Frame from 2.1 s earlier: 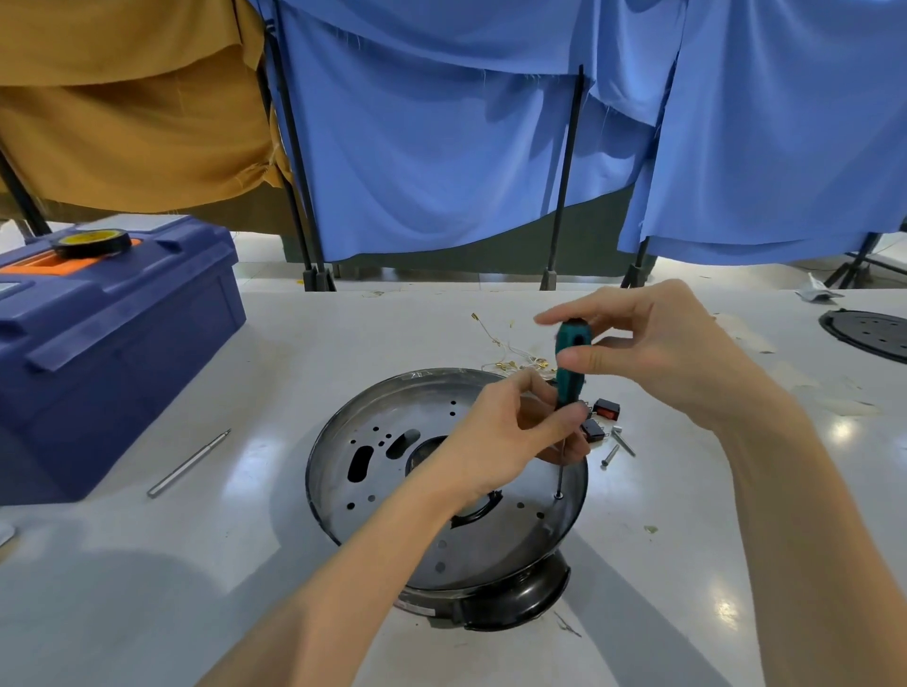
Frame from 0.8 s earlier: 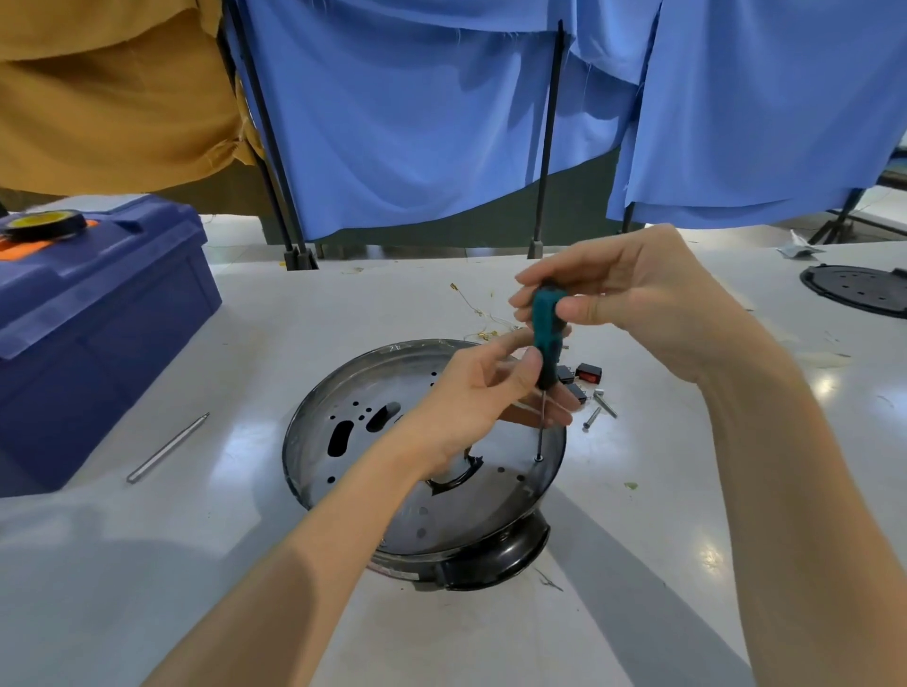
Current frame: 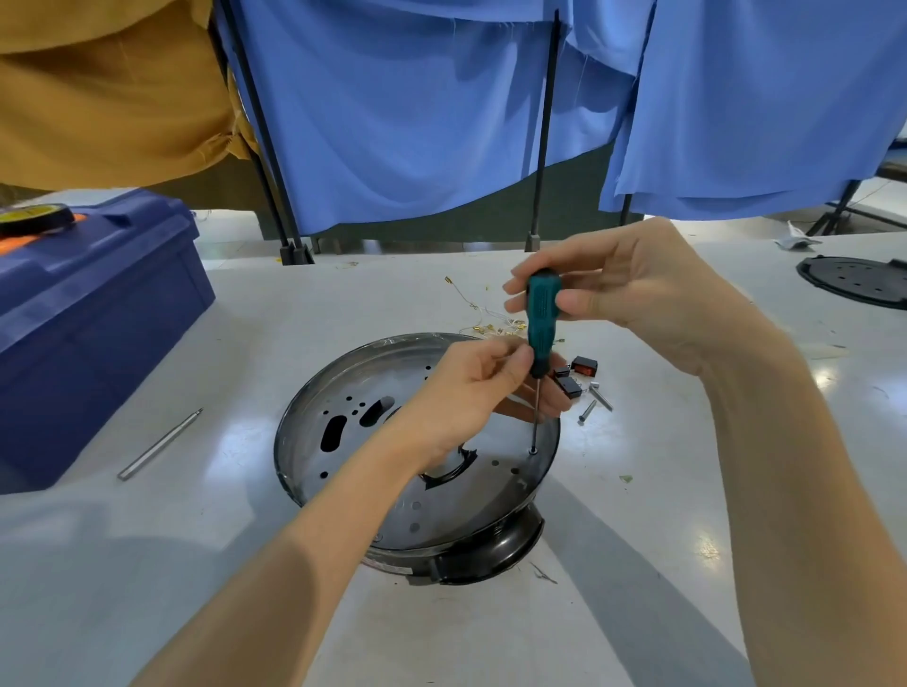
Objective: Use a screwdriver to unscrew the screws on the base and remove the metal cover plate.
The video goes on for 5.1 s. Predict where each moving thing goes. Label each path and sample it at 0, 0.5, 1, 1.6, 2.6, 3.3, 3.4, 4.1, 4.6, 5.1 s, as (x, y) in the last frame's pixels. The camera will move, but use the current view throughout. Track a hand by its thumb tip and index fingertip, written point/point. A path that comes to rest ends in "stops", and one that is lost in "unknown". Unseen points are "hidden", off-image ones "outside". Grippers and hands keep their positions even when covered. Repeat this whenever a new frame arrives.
teal-handled screwdriver: (540, 347) (536, 349) (539, 347) (549, 349) (525, 345) (532, 349) (533, 347) (531, 350) (534, 348) (608, 277)
left hand: (527, 352)/(555, 363) (550, 372)/(543, 368) (546, 359)/(560, 356) (541, 372)/(560, 365) (537, 353)/(560, 356) (541, 365)/(543, 371) (542, 359)/(549, 361) (549, 370)/(548, 367) (525, 352)/(556, 357) (527, 437)/(528, 423)
right hand: (549, 307)/(520, 279) (529, 308)/(510, 287) (533, 299)/(511, 273) (565, 301)/(532, 283) (538, 294)/(509, 274) (524, 306)/(507, 286) (514, 309)/(503, 274) (513, 307)/(501, 286) (545, 301)/(511, 267) (624, 210)/(595, 199)

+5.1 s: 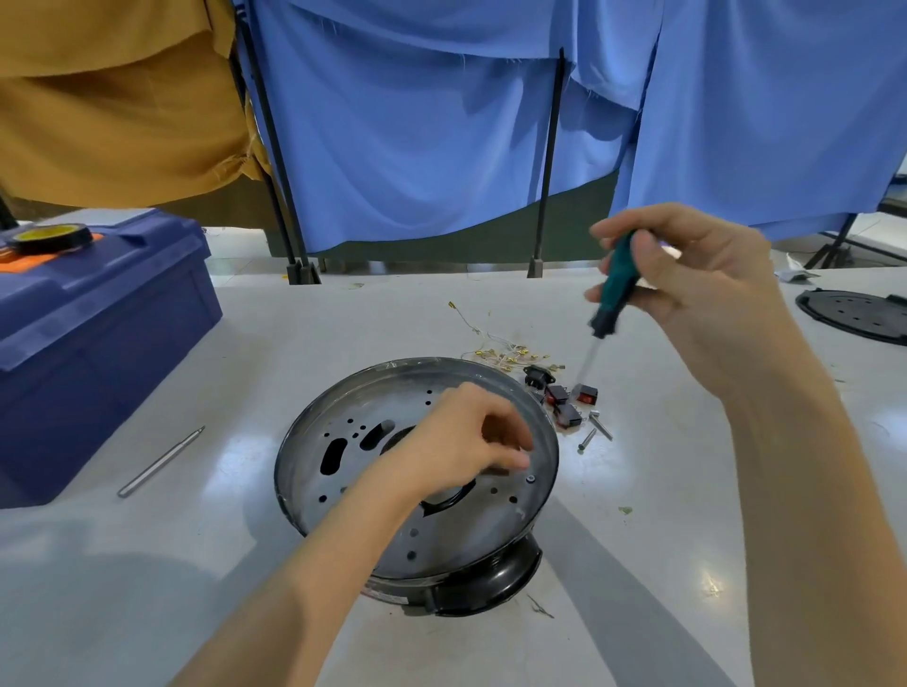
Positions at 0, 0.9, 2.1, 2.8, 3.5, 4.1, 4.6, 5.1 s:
teal-handled screwdriver: (607, 312) (548, 390) (549, 393) (667, 394) (672, 415) (565, 355) (612, 436) (598, 421)
round perforated metal cover plate: (415, 465) (415, 465) (415, 465) (415, 465) (416, 465) (388, 465) (381, 464) (388, 474)
black plastic outer ring with handles: (427, 537) (427, 537) (427, 537) (427, 537) (425, 538) (399, 529) (392, 529) (391, 537)
long silver screw: (530, 479) hidden hidden (580, 376) (615, 435) stops
left hand: (526, 466)/(527, 451) (486, 468)/(508, 471) (515, 446)/(523, 436) (531, 395)/(524, 387) (470, 490)/(445, 455) (456, 483)/(414, 495) (454, 469)/(411, 492) (470, 484)/(442, 484)
right hand: (623, 248)/(595, 237) (535, 413)/(551, 407) (533, 413)/(551, 420) (581, 382)/(592, 389) (557, 384)/(604, 419) (505, 359)/(541, 386) (502, 451)/(539, 464) (485, 413)/(537, 428)

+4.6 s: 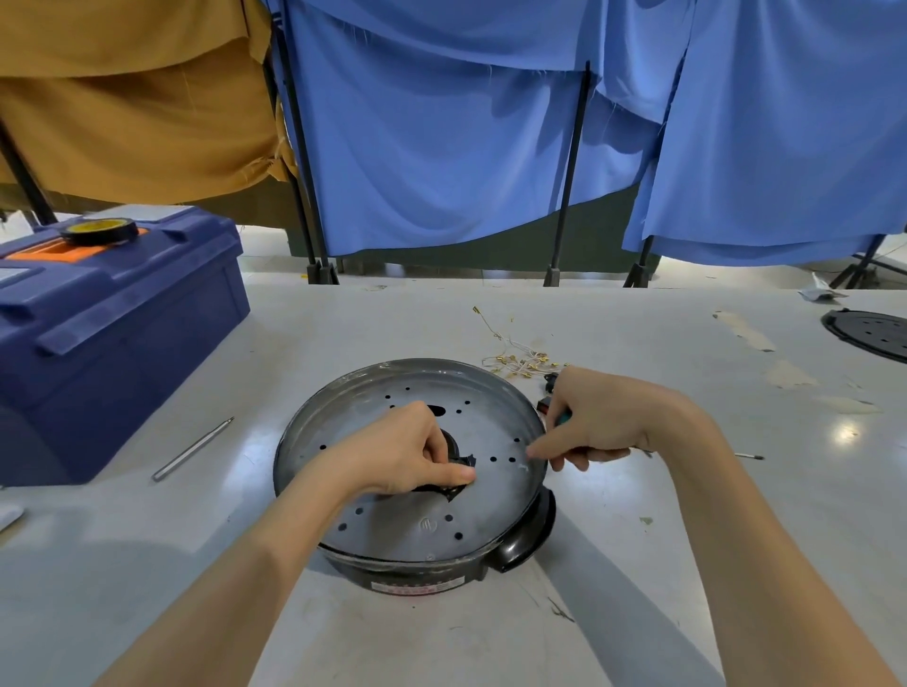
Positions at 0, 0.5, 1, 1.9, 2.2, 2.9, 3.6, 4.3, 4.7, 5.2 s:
teal-handled screwdriver: (638, 445) (623, 430) (558, 359) (569, 398) (556, 390) (542, 396) stops
round perforated metal cover plate: (411, 460) (417, 471) (412, 478) stops
black plastic outer ring with handles: (419, 524) (418, 533) (411, 541) stops
left hand: (478, 470)/(436, 490) (493, 485)/(466, 485) (492, 459)/(452, 451) (522, 471)/(507, 467) (538, 439)/(537, 420) (563, 418)/(549, 408) (530, 396)/(552, 401) (533, 392)/(558, 389) (534, 394)/(564, 395) (544, 404)/(554, 414)
right hand: (527, 455)/(564, 469) (510, 417)/(561, 435) (512, 339)/(538, 373) (573, 296)/(589, 333) (535, 282)/(537, 345) (526, 326)/(527, 329) (536, 329)/(519, 325) (558, 347)/(523, 324) (558, 345)/(525, 325) (550, 345)/(521, 334)

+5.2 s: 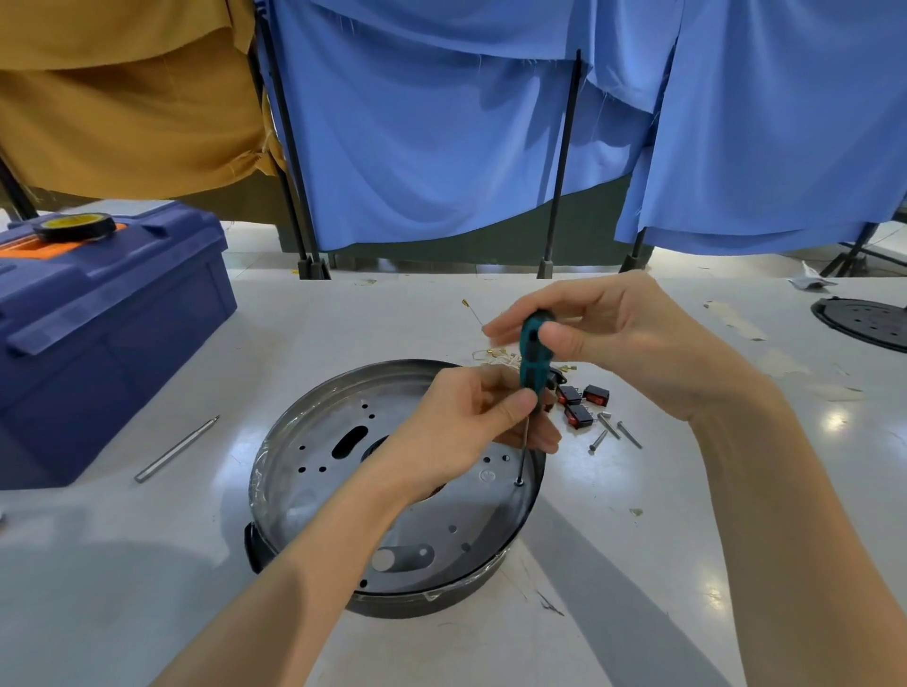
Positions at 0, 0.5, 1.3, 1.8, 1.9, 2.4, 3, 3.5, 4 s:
left hand: (531, 397)/(541, 407) (539, 405)/(531, 401) (541, 403)/(533, 395) (522, 387)/(550, 384) (534, 401)/(532, 398) (531, 388)/(551, 393) (544, 407)/(529, 388) (531, 386)/(551, 377) (529, 400)/(536, 389)
right hand: (535, 336)/(505, 325) (511, 347)/(492, 317) (520, 346)/(499, 308) (543, 335)/(508, 312) (527, 344)/(501, 320) (528, 345)/(500, 296) (531, 342)/(504, 317) (527, 337)/(496, 298) (525, 339)/(503, 314)

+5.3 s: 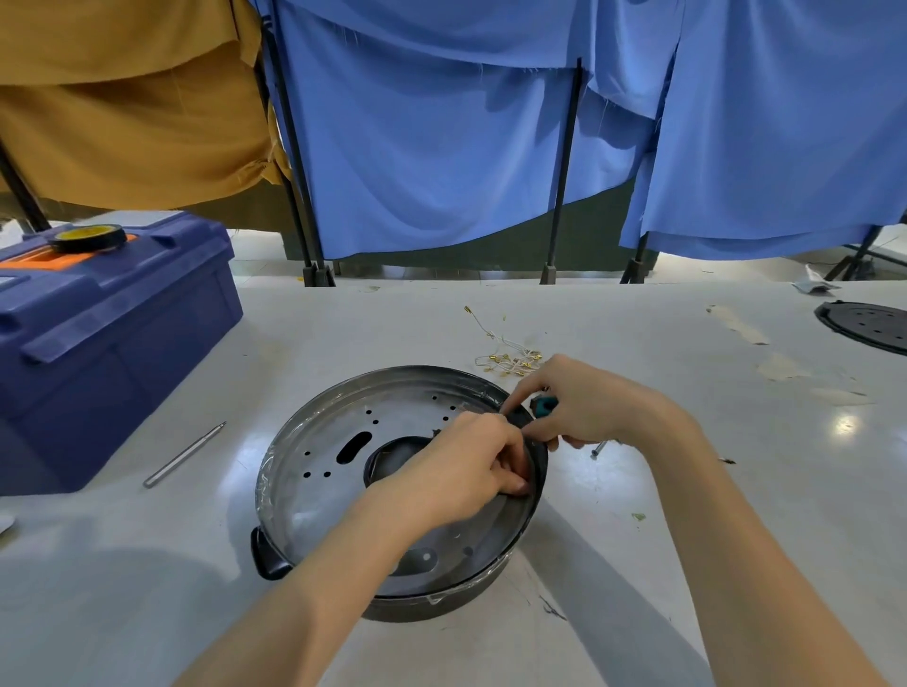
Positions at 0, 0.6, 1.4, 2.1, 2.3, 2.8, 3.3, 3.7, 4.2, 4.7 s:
teal-handled screwdriver: (556, 414) (581, 434) (596, 446) (596, 447) (598, 448) (601, 448) (659, 409) (705, 446) (668, 424) (597, 443)
long silver screw: hidden hidden hidden hidden hidden (523, 450) (551, 372) (638, 424) (636, 435) hidden
left hand: (523, 481)/(522, 477) (520, 460)/(522, 453) (503, 452)/(520, 446) (493, 467)/(520, 461) (503, 458)/(523, 455) (518, 411)/(508, 415) (526, 370)/(506, 391) (514, 434)/(487, 447) (471, 495)/(433, 469) (466, 500)/(429, 491)
right hand: (524, 431)/(502, 414) (530, 431)/(511, 436) (526, 431)/(507, 438) (524, 434)/(507, 438) (525, 434)/(507, 439) (514, 432)/(509, 443) (555, 381)/(573, 397) (656, 431)/(668, 445) (567, 378)/(596, 409) (537, 420)/(545, 431)

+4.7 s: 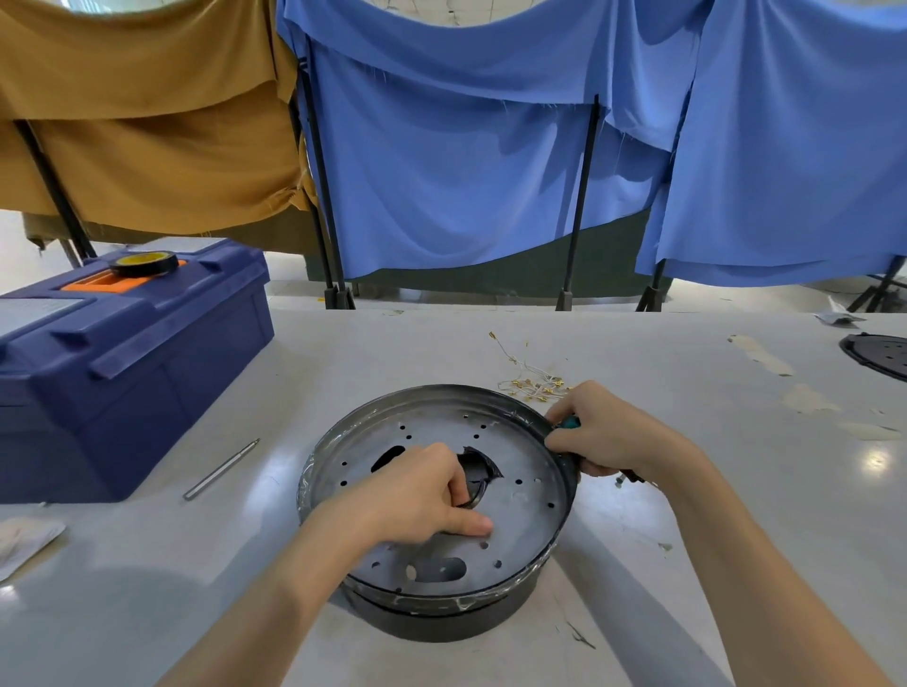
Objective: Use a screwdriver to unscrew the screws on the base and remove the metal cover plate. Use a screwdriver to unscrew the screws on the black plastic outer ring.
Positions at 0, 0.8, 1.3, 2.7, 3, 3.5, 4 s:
teal-handled screwdriver: (624, 470) (591, 456) (553, 432) (556, 426) (565, 421) (648, 463) (680, 464)
round perforated metal cover plate: (437, 490) (452, 367) (350, 363) (340, 384) stops
black plastic outer ring with handles: (437, 558) (437, 558) (433, 514) (436, 497) (445, 488) (470, 466) (503, 423)
left hand: (495, 523)/(459, 513) (490, 435)/(485, 414) (384, 408)/(377, 397) (380, 409)/(381, 414) (387, 398)/(388, 408) (377, 352)/(385, 381) (423, 451)/(445, 444)
right hand: (564, 446)/(572, 457) (559, 385)/(552, 402) (508, 450)/(521, 438) (528, 444)/(554, 445) (534, 436)/(565, 437) (556, 428)/(575, 439) (592, 412)/(623, 430)

